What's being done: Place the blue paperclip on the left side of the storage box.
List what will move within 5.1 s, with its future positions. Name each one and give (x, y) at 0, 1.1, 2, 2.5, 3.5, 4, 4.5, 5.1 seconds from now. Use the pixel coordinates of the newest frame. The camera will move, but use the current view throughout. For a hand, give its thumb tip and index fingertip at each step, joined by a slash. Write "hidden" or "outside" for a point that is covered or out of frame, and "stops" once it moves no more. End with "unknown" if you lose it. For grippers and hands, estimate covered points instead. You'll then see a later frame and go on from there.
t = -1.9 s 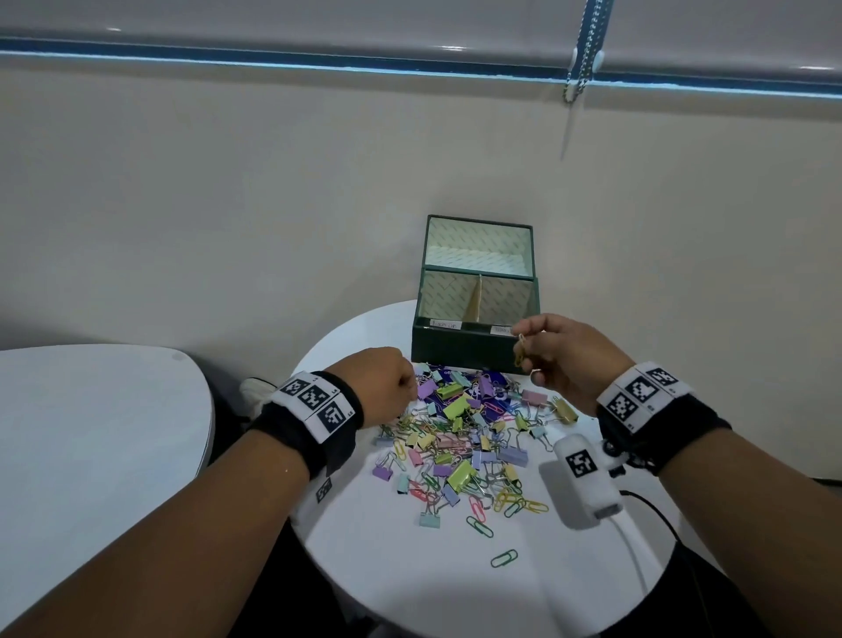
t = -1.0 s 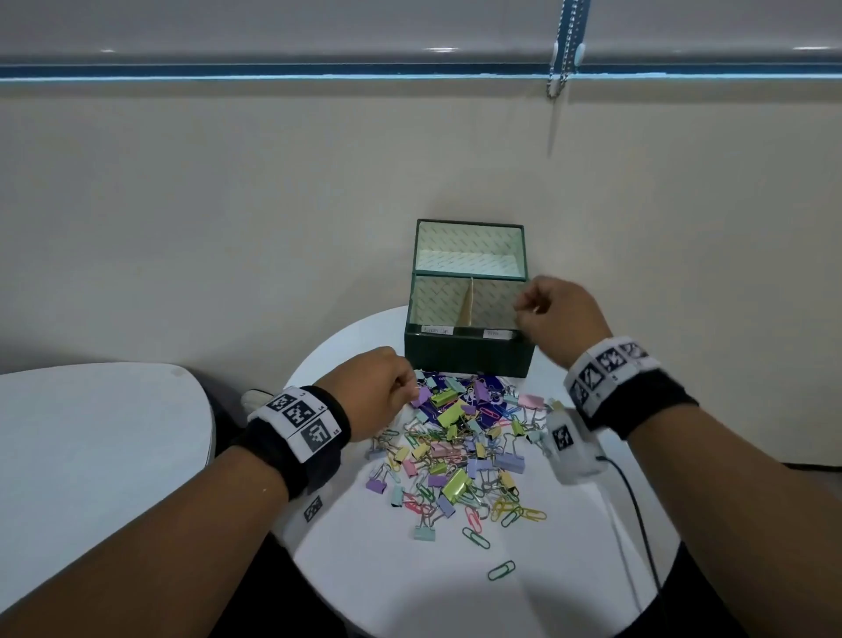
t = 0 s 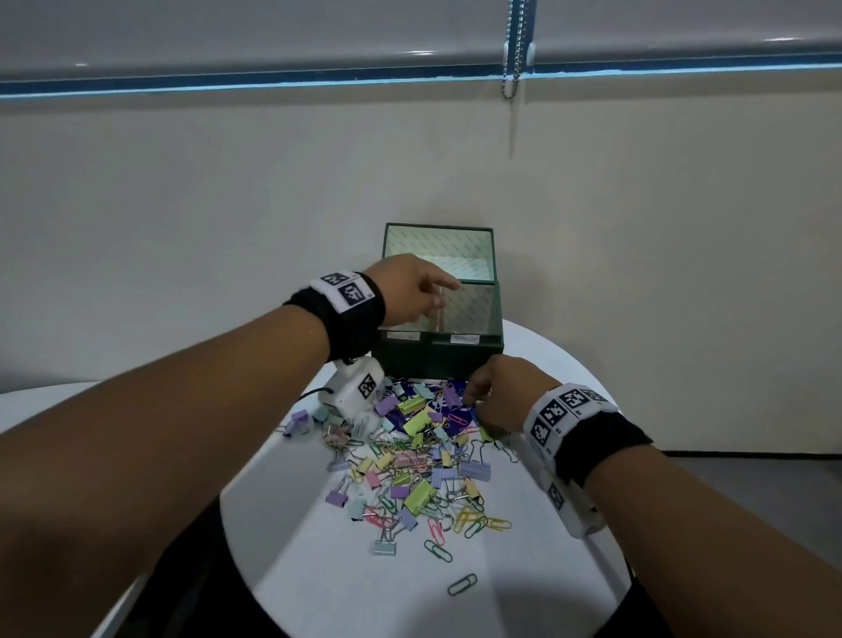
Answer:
left hand: (439, 296)/(459, 288) (301, 364)/(314, 360) (358, 413)/(393, 407) (389, 388)/(386, 393) (330, 394)/(340, 403) (355, 444)/(352, 441) (348, 420)/(376, 410) (335, 420)/(310, 436)
right hand: (485, 412)/(464, 407) (480, 376)/(468, 380) (480, 369)/(474, 385) (460, 414)/(469, 418) (476, 305)/(480, 319) (470, 336)/(460, 340) (471, 398)/(476, 403) (472, 400)/(474, 405)

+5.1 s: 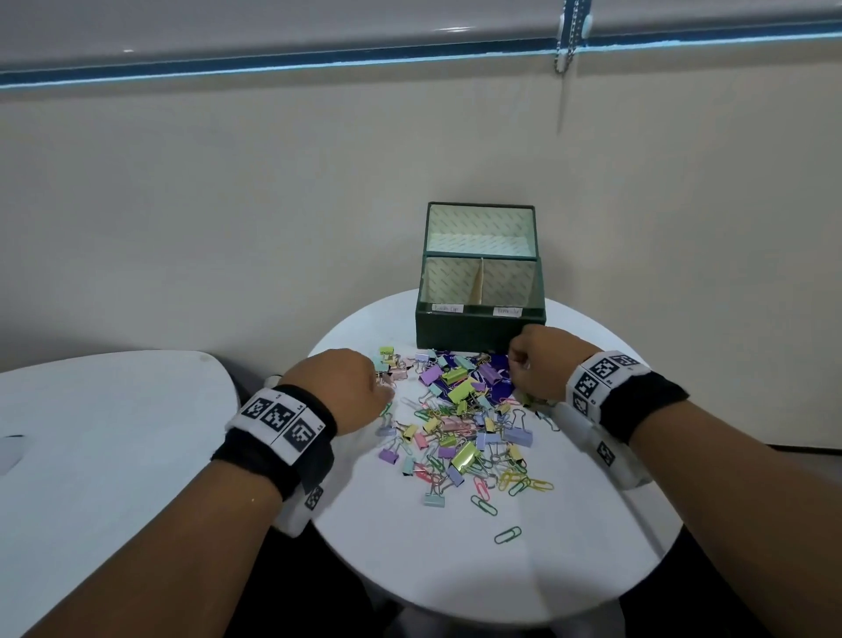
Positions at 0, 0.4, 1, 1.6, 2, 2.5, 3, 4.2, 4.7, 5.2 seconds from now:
left hand: (386, 384)/(363, 397) (397, 393)/(391, 398) (409, 370)/(409, 384) (426, 402)/(423, 408) (429, 381)/(422, 388) (435, 368)/(430, 372) (462, 313)/(456, 322) (432, 366)/(465, 364) (426, 379)/(464, 356) (433, 372)/(471, 345)
right hand: (514, 371)/(517, 376) (515, 374)/(516, 377) (510, 372)/(512, 372) (518, 399)/(515, 401) (509, 395)/(510, 401) (518, 288)/(513, 287) (543, 363)/(529, 370) (524, 393)/(529, 387) (511, 358)/(478, 357) (495, 350)/(491, 364)

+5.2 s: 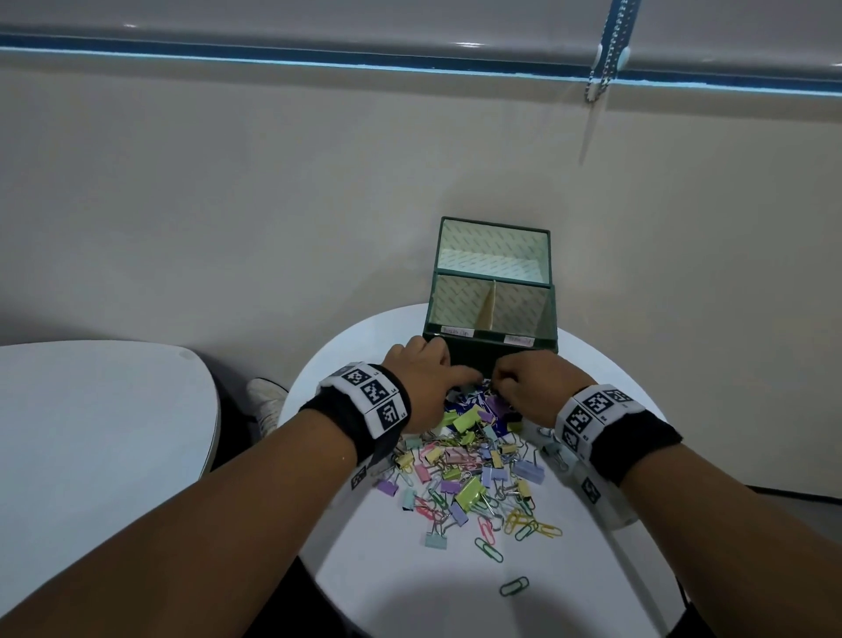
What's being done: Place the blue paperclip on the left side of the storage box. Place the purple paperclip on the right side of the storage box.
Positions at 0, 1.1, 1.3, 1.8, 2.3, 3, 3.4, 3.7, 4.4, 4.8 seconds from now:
left hand: (438, 396)/(478, 371) (470, 398)/(461, 400) (466, 375)/(465, 381) (427, 427)/(424, 435) (440, 439)/(435, 436) (525, 314)/(509, 324) (491, 310)/(500, 299) (419, 350)/(429, 358) (363, 364)/(363, 350) (406, 395)/(391, 377)
right hand: (504, 379)/(498, 393) (515, 368)/(512, 366) (511, 361)/(506, 380) (490, 347)/(511, 385) (499, 339)/(517, 378) (552, 346)/(541, 313) (548, 348)/(532, 282) (547, 334)/(528, 293) (537, 406)/(518, 403) (532, 414)/(520, 408)

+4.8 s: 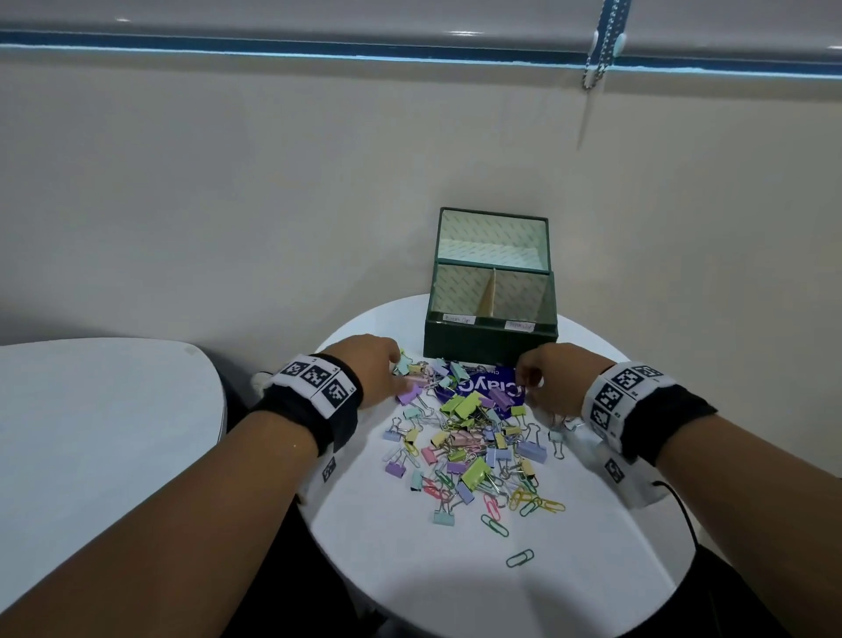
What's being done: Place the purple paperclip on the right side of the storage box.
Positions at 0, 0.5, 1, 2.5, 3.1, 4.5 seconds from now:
left hand: (411, 382)/(396, 365) (403, 355)/(420, 362) (434, 393)/(428, 389) (438, 358)/(465, 346) (431, 380)/(454, 354) (488, 300)/(481, 308)
right hand: (534, 397)/(522, 392) (540, 369)/(526, 364) (525, 362)/(526, 346) (563, 389)/(558, 391) (485, 372)/(462, 371) (562, 395)/(550, 403)

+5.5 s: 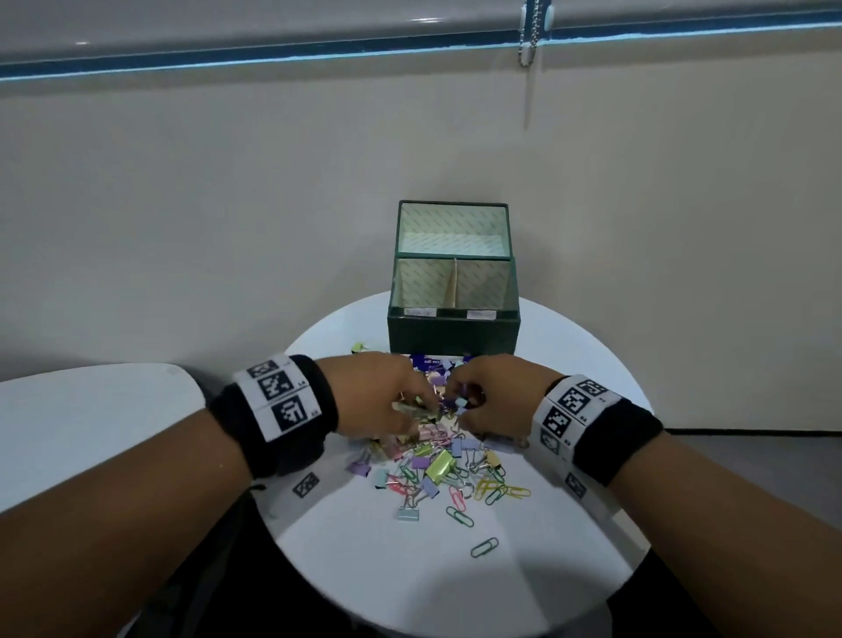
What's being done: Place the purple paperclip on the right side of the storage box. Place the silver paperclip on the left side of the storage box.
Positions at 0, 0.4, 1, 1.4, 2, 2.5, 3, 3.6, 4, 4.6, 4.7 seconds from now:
left hand: (419, 427)/(437, 412) (402, 402)/(413, 404) (398, 389)/(396, 396) (389, 387)/(403, 399) (401, 387)/(411, 399) (467, 292)/(477, 292) (455, 388)/(466, 380) (465, 442)/(464, 429) (455, 418)/(444, 422) (436, 417)/(435, 418) (431, 419)/(431, 420)
right hand: (456, 419)/(448, 403) (451, 433)/(457, 435) (456, 423)/(464, 427) (465, 377)/(444, 375) (492, 282)/(485, 266) (507, 397)/(503, 404) (495, 412)/(468, 413) (491, 399)/(492, 404) (500, 370)/(479, 375) (487, 402)/(485, 408) (475, 411)/(473, 412)

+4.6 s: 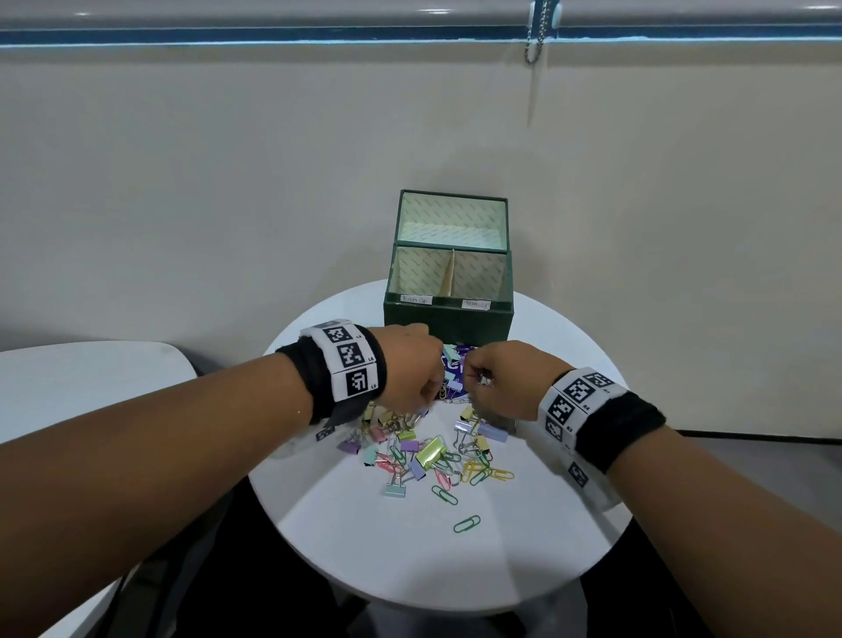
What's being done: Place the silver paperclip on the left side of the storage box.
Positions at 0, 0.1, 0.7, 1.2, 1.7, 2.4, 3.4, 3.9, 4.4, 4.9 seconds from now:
left hand: (426, 401)/(425, 402) (421, 402)/(421, 404) (386, 353)/(404, 348) (353, 447)/(351, 434) (339, 426)/(356, 417) (472, 275)/(472, 269) (423, 449)/(436, 439) (446, 442)/(444, 435) (439, 421)/(440, 421) (447, 428)/(461, 429)
right hand: (477, 389)/(475, 394) (464, 397)/(463, 397) (464, 364)/(474, 369) (466, 367)/(476, 371) (466, 367)/(476, 372) (480, 267)/(476, 266) (513, 454)/(522, 467) (479, 430)/(478, 427) (493, 445)/(496, 448) (512, 390)/(515, 371)

